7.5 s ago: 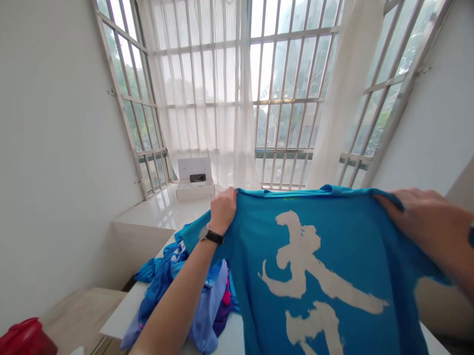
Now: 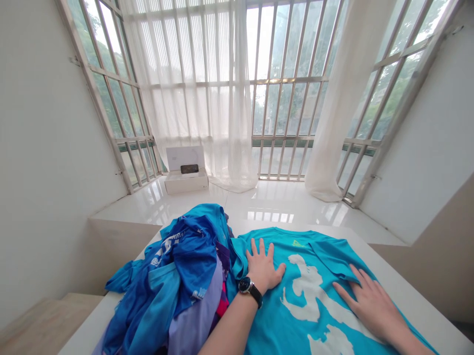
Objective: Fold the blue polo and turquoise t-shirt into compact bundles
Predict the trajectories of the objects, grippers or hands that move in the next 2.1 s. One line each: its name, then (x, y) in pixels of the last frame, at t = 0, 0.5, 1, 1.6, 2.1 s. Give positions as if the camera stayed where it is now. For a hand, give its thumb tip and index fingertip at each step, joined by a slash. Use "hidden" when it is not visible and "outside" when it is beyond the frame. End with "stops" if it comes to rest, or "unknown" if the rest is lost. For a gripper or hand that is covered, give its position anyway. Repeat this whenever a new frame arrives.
turquoise t-shirt with white lettering: (313, 301) (317, 303) (317, 306) (328, 303) (322, 303)
left hand: (286, 264)/(272, 242) (287, 264)/(273, 243) (289, 262)/(273, 243) (338, 245)/(330, 249) (326, 242)/(327, 240)
right hand: (333, 286)/(343, 279) (337, 285)/(344, 271) (336, 283)/(343, 277) (342, 281)/(343, 263) (401, 314)/(390, 291)

